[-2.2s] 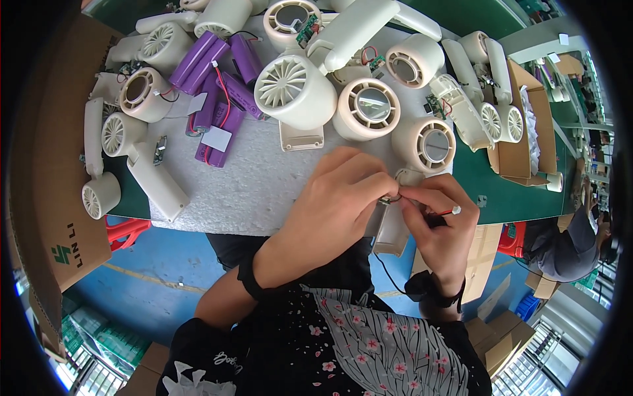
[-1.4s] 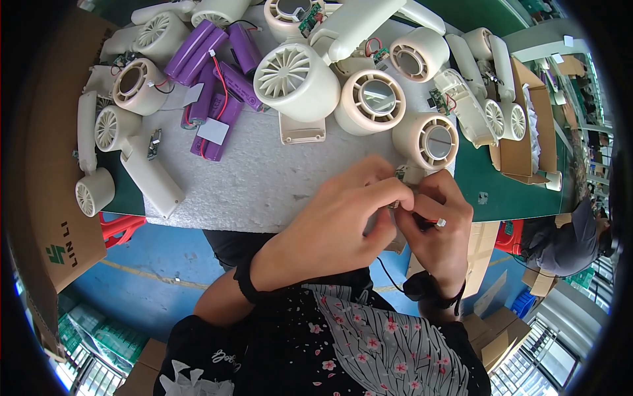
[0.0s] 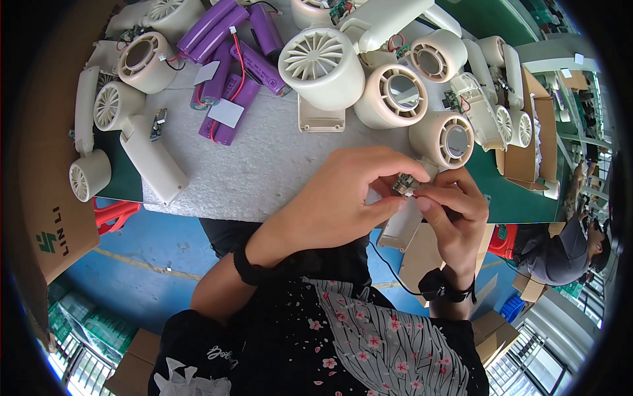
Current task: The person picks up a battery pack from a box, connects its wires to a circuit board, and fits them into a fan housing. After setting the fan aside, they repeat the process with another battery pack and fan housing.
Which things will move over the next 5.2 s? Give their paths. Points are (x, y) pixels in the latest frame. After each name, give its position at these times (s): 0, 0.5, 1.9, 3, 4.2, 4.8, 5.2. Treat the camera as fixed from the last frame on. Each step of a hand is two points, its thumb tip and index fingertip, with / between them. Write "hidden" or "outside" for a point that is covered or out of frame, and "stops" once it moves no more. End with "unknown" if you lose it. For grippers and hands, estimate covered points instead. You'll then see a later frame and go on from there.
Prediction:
purple battery pack with wires: (450, 210) (449, 210) (440, 211) (439, 222) (447, 216) (438, 213) (441, 213)
small green circuit board: (405, 184) (408, 181) (431, 183) (421, 185) hidden (429, 178) hidden
left hand: (408, 200)/(421, 177) (404, 198)/(420, 170) (405, 191)/(426, 178) (406, 193)/(428, 171) (400, 193)/(440, 175) (403, 195)/(436, 189) (402, 194)/(435, 185)
right hand: (418, 202)/(419, 194) (416, 199)/(418, 191) (415, 196)/(435, 170) (425, 196)/(436, 181) (428, 195)/(438, 185) (449, 198)/(460, 187) (450, 222)/(458, 213)

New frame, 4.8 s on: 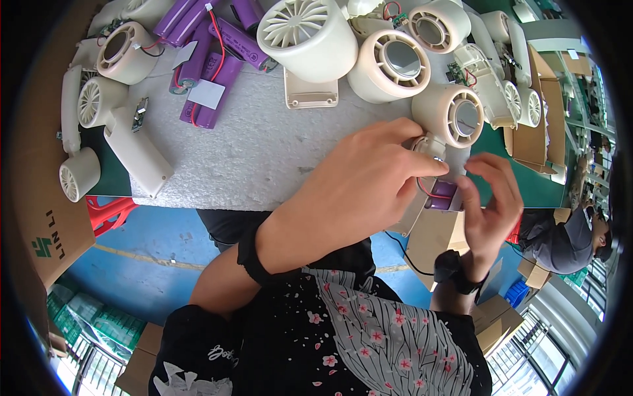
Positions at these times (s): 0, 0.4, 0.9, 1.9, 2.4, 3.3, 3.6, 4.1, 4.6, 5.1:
purple battery pack with wires: (444, 195) (447, 195) (444, 193) (445, 194) (445, 194) (443, 193) (438, 220) (445, 237) (425, 236) (406, 216)
left hand: (404, 176)/(441, 169) (403, 174)/(439, 164) (404, 175)/(438, 164) (406, 174)/(440, 163) (399, 175)/(436, 163) stops
right hand: (454, 179)/(467, 167) (456, 205)/(464, 195) (457, 211)/(459, 199) (460, 210)/(464, 202) (455, 212)/(459, 203) (437, 208)/(450, 165) (428, 243)/(431, 189) (448, 283)/(437, 193) (413, 278)/(426, 200) (394, 246)/(418, 193)

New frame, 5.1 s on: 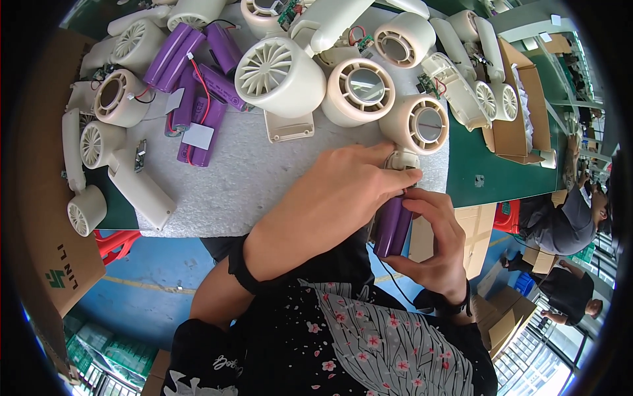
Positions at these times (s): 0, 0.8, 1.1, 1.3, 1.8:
left hand: (393, 194)/(414, 170) (391, 193)/(414, 175) (391, 198)/(415, 175) (389, 208)/(417, 175) (392, 220)/(416, 179)
right hand: (386, 255)/(402, 204) (384, 247)/(398, 230) (385, 244)/(402, 231) (382, 243)/(405, 211) (394, 208)/(406, 193)

